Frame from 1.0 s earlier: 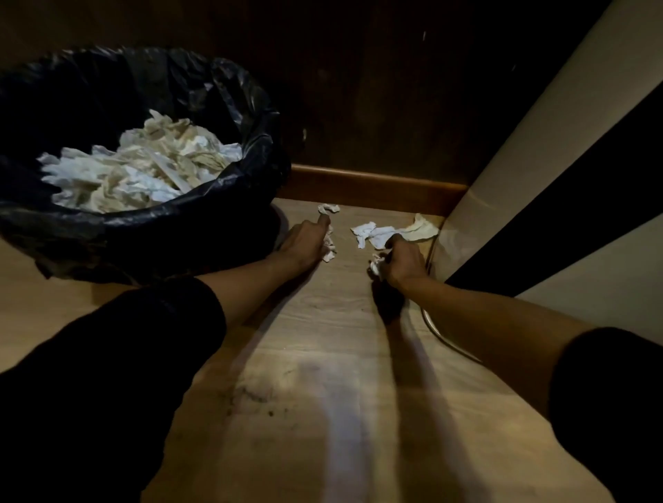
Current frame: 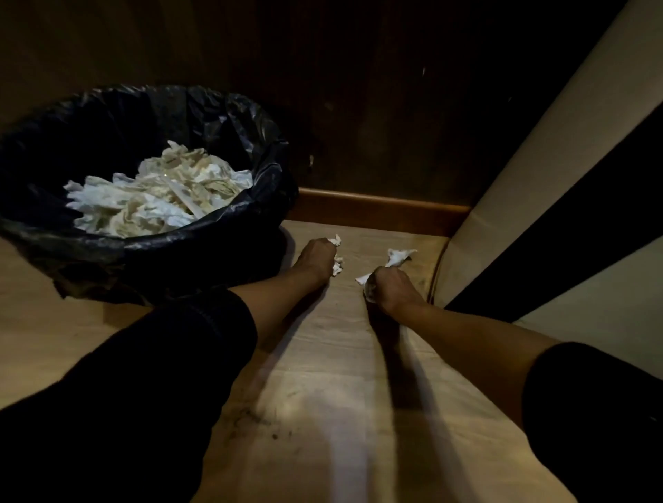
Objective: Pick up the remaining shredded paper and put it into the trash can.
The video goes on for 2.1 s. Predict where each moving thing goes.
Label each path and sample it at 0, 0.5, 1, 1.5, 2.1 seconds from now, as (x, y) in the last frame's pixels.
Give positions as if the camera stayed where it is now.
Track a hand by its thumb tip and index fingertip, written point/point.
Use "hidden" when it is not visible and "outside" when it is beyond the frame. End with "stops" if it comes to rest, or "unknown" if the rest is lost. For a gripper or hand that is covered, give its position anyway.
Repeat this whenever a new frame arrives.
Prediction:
small wad of white paper scraps: (337, 262) (333, 319) (313, 296) (92, 143) hidden
larger bunch of crumpled white paper: (387, 264) (388, 271) (377, 228) (322, 196) (83, 74)
left hand: (332, 262)/(330, 251) (335, 326)/(323, 303) (305, 292)/(300, 272) (72, 127)/(88, 104) outside
right hand: (377, 295)/(373, 294) (395, 275)/(393, 267) (392, 234)/(386, 228) (325, 172)/(322, 149) (70, 16)/outside

